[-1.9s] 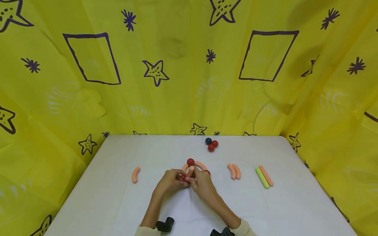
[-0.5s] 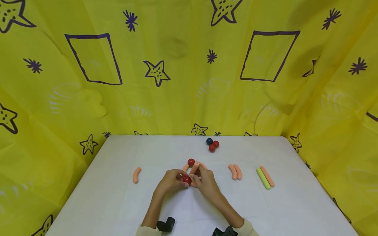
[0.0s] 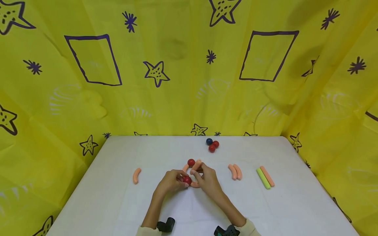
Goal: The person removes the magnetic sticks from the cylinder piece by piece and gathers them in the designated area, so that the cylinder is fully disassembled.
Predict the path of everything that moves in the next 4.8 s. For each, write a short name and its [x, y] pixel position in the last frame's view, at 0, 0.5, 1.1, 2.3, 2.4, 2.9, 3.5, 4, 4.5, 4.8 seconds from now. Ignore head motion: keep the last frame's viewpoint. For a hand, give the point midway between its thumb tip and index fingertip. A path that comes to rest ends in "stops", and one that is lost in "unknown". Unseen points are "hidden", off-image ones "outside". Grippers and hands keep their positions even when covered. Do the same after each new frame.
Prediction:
straight peach magnetic stick: [196, 167] [201, 162] [220, 154] [274, 170] [274, 171] [271, 173] stops
right hand: [195, 172] [201, 165] [223, 158] [280, 173] [280, 174] [278, 175] [277, 174] [278, 173] [278, 163] [257, 159]

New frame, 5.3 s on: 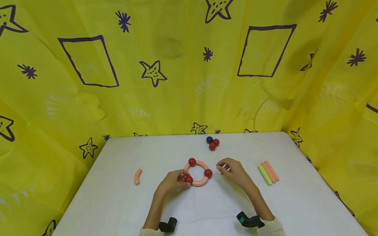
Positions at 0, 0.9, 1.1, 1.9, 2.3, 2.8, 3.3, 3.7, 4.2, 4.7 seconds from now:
red magnetic ball: [188, 179] [191, 181] [192, 181] [193, 181] [193, 181] [193, 181] [195, 181] [196, 181] stops
red magnetic ball: [192, 162] [191, 162] [191, 163] [189, 163] [189, 163] [189, 163] [188, 163] [186, 165] [180, 168] [181, 168]
red magnetic ball: [208, 173] [209, 171] [209, 170] [208, 168] [208, 168] [208, 168] [207, 167] [206, 165] [198, 162] [198, 161]
curved peach magnetic stick: [186, 168] [187, 169] [187, 169] [185, 170] [185, 169] [185, 169] [185, 171] [188, 177] [188, 181] [189, 181]
curved peach magnetic stick: [202, 164] [202, 164] [202, 163] [200, 162] [199, 162] [200, 162] [199, 161] [196, 162] [188, 162] [188, 162]
curved peach magnetic stick: [201, 182] [200, 183] [200, 183] [201, 183] [201, 183] [201, 182] [202, 181] [203, 180] [202, 167] [203, 167]
right hand: [220, 168] [201, 184] [200, 184] [200, 184] [200, 184] [200, 183] [200, 183] stops

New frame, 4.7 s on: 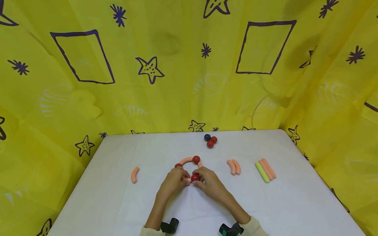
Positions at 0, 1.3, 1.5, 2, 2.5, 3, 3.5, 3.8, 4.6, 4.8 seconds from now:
red magnetic ball: [196, 178] [197, 178] [197, 178] [196, 180] [193, 185] [189, 192] [192, 195] [193, 197] [192, 201] [192, 201]
red magnetic ball: [178, 167] [180, 167] [180, 167] [180, 168] [180, 169] [182, 171] [187, 174] [192, 176] stops
red magnetic ball: [196, 159] [198, 159] [198, 160] [200, 162] [201, 167] [203, 173] hidden hidden hidden hidden
curved peach magnetic stick: [187, 179] [182, 182] [180, 183] [178, 181] [177, 183] [175, 184] [177, 184] [181, 182] [185, 180] [185, 180]
curved peach magnetic stick: [186, 160] [188, 160] [188, 160] [189, 161] [190, 164] [194, 169] [199, 172] [201, 175] hidden hidden
curved peach magnetic stick: [201, 165] [202, 165] [203, 166] [203, 167] [203, 175] [203, 184] [203, 194] [206, 198] [205, 204] [205, 204]
left hand: [193, 182] [188, 182] [187, 181] [180, 173] [180, 176] [181, 178] [186, 177] [190, 178] [190, 182] [190, 182]
right hand: [196, 179] [196, 179] [196, 180] [195, 182] [193, 185] [192, 186] [199, 174] [200, 175] [197, 179] [197, 178]

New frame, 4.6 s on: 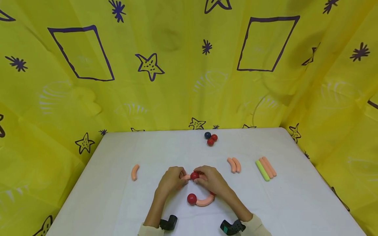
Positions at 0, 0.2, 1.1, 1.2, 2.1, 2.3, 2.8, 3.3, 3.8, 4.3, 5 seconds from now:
curved peach magnetic stick: [185, 178] [185, 178] [182, 175] [180, 173] [144, 166] [133, 167] [127, 170] [130, 170] stops
left hand: [190, 180] [190, 180] [187, 176] [185, 174] [147, 168] [135, 168] [128, 172] [130, 171] [131, 170] [130, 171] [129, 169]

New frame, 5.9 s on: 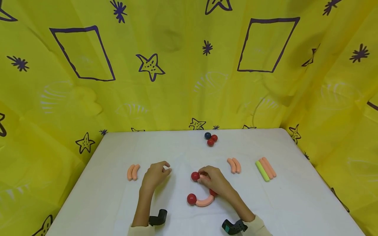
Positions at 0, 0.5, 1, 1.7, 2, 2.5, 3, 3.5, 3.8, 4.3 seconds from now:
left hand: [173, 169] [187, 178] [195, 177] [197, 179] [198, 179] [198, 179] [197, 180] [197, 180] [196, 178] [194, 176]

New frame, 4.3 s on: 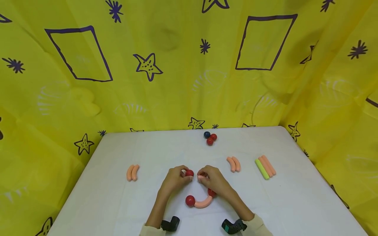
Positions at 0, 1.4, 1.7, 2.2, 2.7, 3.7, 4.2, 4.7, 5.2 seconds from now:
red magnetic ball: [189, 174] [187, 171] [189, 167] [192, 153] [198, 147] [203, 143] stops
red magnetic ball: [211, 192] [211, 192] [211, 192] [211, 192] [211, 192] [211, 192] [211, 192] [210, 187] [209, 182]
curved peach magnetic stick: [204, 204] [204, 204] [204, 204] [204, 204] [204, 204] [204, 204] [204, 204] [204, 204] [208, 197]
left hand: [193, 176] [191, 174] [192, 168] [195, 154] [197, 150] [196, 157] [198, 172] [198, 176] [196, 178]
right hand: [200, 178] [201, 178] [201, 178] [201, 178] [201, 178] [201, 177] [205, 179] [209, 188] [208, 182]

